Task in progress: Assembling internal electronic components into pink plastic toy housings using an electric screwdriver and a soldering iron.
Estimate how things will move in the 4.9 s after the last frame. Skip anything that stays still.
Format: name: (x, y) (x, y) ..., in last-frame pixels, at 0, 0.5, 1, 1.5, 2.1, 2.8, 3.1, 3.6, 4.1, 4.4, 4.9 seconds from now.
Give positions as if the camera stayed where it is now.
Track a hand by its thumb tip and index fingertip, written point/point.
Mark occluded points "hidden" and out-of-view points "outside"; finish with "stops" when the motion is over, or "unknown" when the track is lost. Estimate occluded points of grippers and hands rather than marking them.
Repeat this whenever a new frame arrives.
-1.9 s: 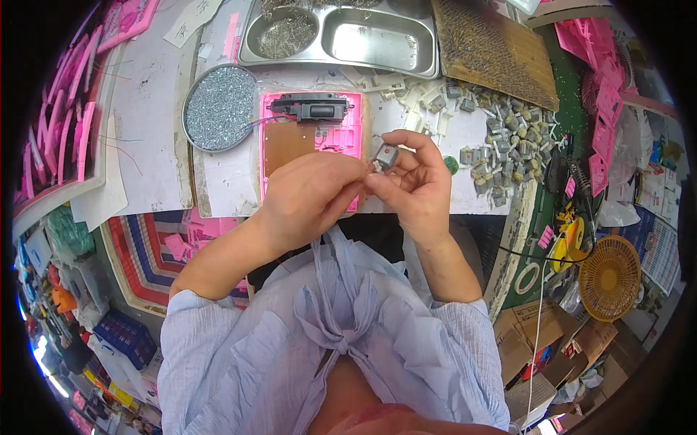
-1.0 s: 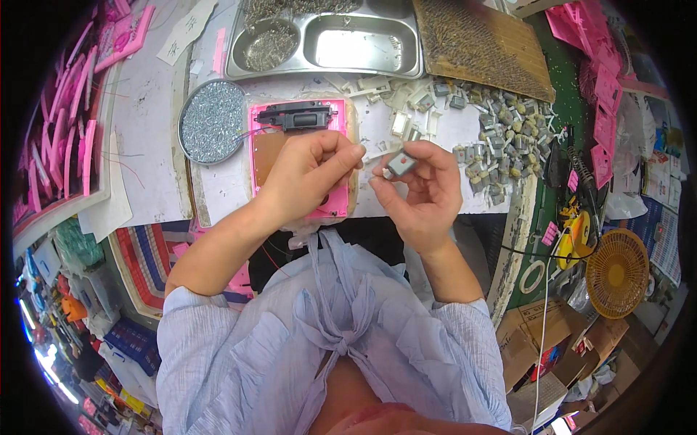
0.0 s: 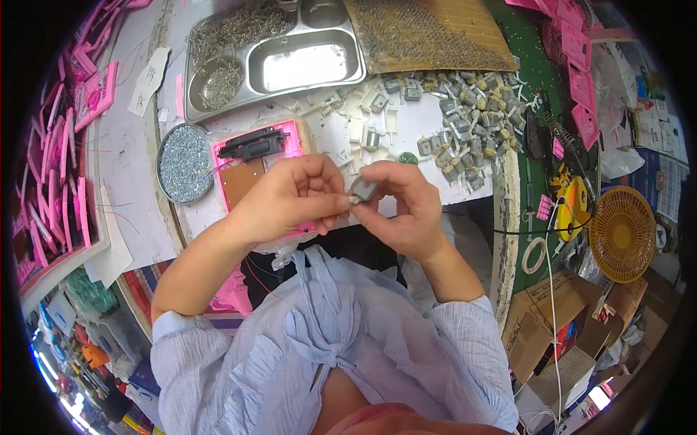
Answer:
small silver DC motor: (364, 189) (444, 157) (413, 158) (333, 214) (325, 219) (307, 224) (313, 211) (329, 156) (361, 148) (346, 152) (309, 156)
left hand: (346, 204)/(342, 196) (309, 222)/(315, 214) (307, 230)/(310, 222) (318, 235)/(309, 206) (311, 233)/(307, 224) (300, 231)/(288, 225) (287, 208)/(273, 196) (290, 210)/(290, 202) (302, 190)/(300, 182) (289, 195)/(284, 186) (285, 197)/(282, 184)
right hand: (355, 204)/(364, 167) (436, 172)/(435, 146) (418, 168)/(410, 146) (335, 228)/(321, 194) (326, 232)/(319, 195) (314, 232)/(300, 220) (325, 216)/(312, 205) (330, 168)/(330, 146) (358, 162)/(363, 139) (344, 168)/(346, 146) (311, 166)/(309, 146)

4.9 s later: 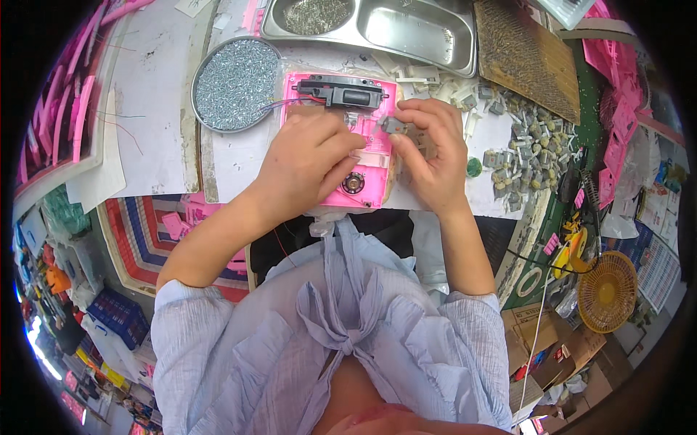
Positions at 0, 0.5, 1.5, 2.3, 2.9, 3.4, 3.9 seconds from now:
small silver DC motor: (393, 126) (432, 122) (378, 129) hidden hidden hidden (374, 128)
thin red and blue wire pair: (283, 102) (283, 102) (305, 110) (303, 120) (301, 130) hidden hidden
left hand: (351, 159)/(357, 145) (357, 138)/(359, 128) (298, 128)/(294, 116) (299, 143)/(300, 133) (286, 151)/(278, 123) (355, 128)/(369, 120) (344, 130)/(351, 123)
right hand: (391, 138)/(401, 117) (424, 135)/(437, 116) (380, 140)/(382, 121) (331, 118)/(309, 108) (338, 121)/(334, 113) (376, 137)/(372, 129) (540, 222)/(553, 212)

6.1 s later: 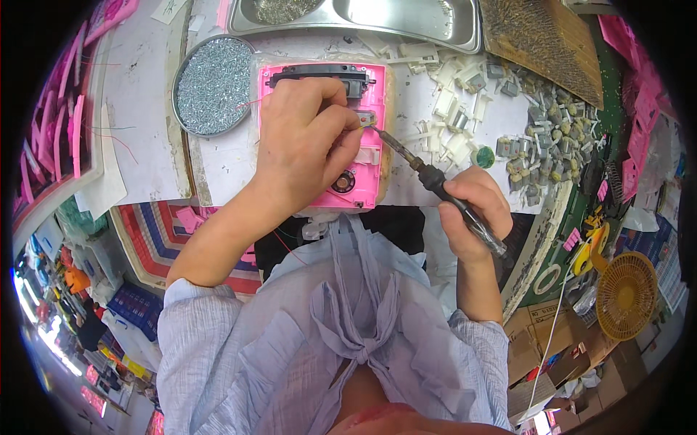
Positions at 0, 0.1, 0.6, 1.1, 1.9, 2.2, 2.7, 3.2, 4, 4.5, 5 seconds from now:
black-handled soldering iron: (438, 183) (436, 184) (444, 188) (454, 185) (429, 176) (433, 178) (438, 180) (436, 179) (447, 180) (456, 171) (431, 102)
thin red and blue wire pair: hidden hidden hidden hidden hidden hidden hidden hidden hidden (288, 109) (306, 105)
left hand: (351, 132)/(351, 123) (350, 132)/(348, 123) (351, 132)/(350, 121) (350, 130)/(350, 120) (356, 127)/(352, 120) (355, 125)/(352, 119) (357, 126)/(350, 121) (356, 126)/(349, 121) (357, 126)/(352, 118) (274, 148)/(266, 123) (322, 103)/(321, 97)
right hand: (434, 204)/(449, 182) (432, 205)/(445, 186) (438, 208)/(454, 190) (447, 206)/(464, 186) (426, 194)/(439, 177) (426, 196)/(441, 181) (431, 197)/(446, 183) (430, 198)/(444, 180) (440, 198)/(455, 180) (453, 188)/(471, 172) (408, 150)/(426, 109)

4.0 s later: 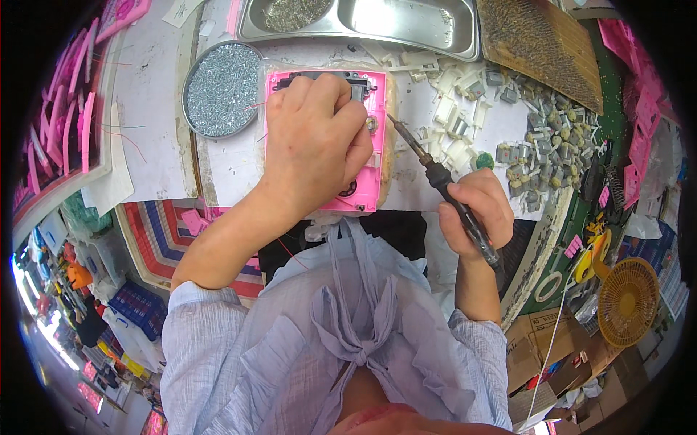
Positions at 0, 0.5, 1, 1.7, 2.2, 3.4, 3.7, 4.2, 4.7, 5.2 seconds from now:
black-handled soldering iron: (443, 183) (456, 172) (433, 107) (354, 70) (362, 103) (390, 165) (393, 167) (398, 168) (392, 165) (388, 161)
thin red and blue wire pair: hidden (294, 114) (310, 111) (334, 106) (336, 107) (327, 109) (327, 107) (326, 108) (321, 112) (320, 111)
left hand: (359, 131)/(355, 123) (279, 151)/(272, 127) (325, 108)/(325, 103) (318, 114)/(322, 108) (316, 117)/(308, 112) (317, 113)/(306, 111) stops
right hand: (438, 201)/(453, 183) (451, 192)/(468, 175) (407, 154)/(424, 114) (335, 114)/(330, 73) (352, 138)/(342, 110) (389, 180)/(386, 161) (391, 181)/(381, 169) (398, 184)/(388, 171) (394, 178)/(383, 164) (385, 174)/(378, 158)

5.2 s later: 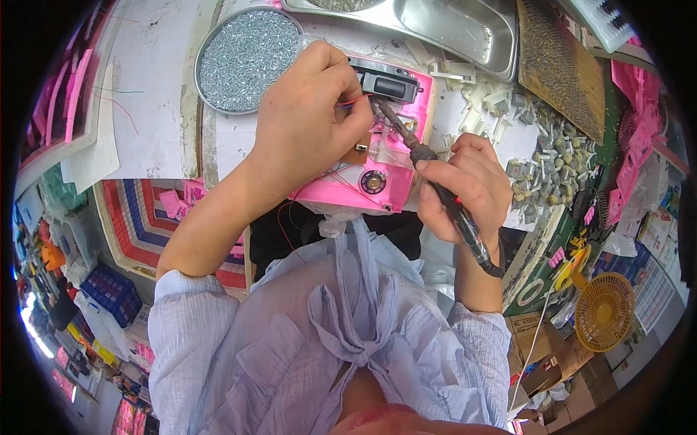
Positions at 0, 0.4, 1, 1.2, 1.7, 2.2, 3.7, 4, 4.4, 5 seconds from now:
black-handled soldering iron: (429, 166) (432, 171) (483, 192) (490, 190) (494, 189) (498, 192) (500, 195) (493, 192) (450, 223) (443, 219)
left hand: (359, 102)/(348, 97) (358, 101)/(348, 94) (358, 100)/(346, 96) (358, 100)/(347, 96) (357, 100)/(349, 92) (369, 127)/(378, 113) (364, 156)/(384, 146) (367, 155)/(377, 145) (358, 165)/(368, 159) (358, 166)/(368, 159)
right hand: (421, 177)/(424, 163) (427, 185)/(428, 168) (475, 209)/(488, 192) (481, 209)/(495, 191) (486, 205)/(500, 189) (491, 206)/(505, 191) (493, 208)/(505, 193) (487, 208)/(498, 192) (454, 239)/(454, 223) (442, 231)/(441, 216)

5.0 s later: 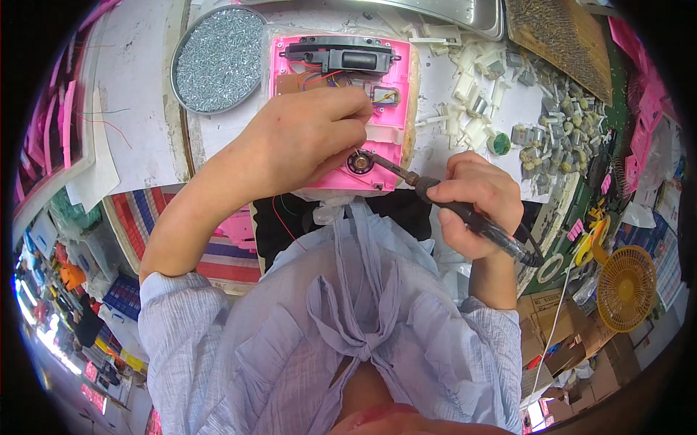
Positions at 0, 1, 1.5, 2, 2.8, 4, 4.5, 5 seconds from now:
black-handled soldering iron: (441, 195) (466, 191) (486, 188) (452, 197) (452, 194) (619, 197) (628, 195) (628, 195)
left hand: (345, 147)/(352, 138) (339, 151)/(347, 139) (349, 147)/(360, 134) (345, 150)/(355, 141) (345, 152)/(355, 141) (320, 146)/(339, 128) (335, 114)/(351, 98) (354, 105)/(361, 85)
right hand: (443, 208)/(436, 191) (465, 207)/(467, 186) (479, 205)/(486, 181) (448, 212)/(444, 194) (444, 205)/(439, 187) (625, 203)/(619, 200) (490, 140)/(493, 132) (393, 94)/(413, 98)

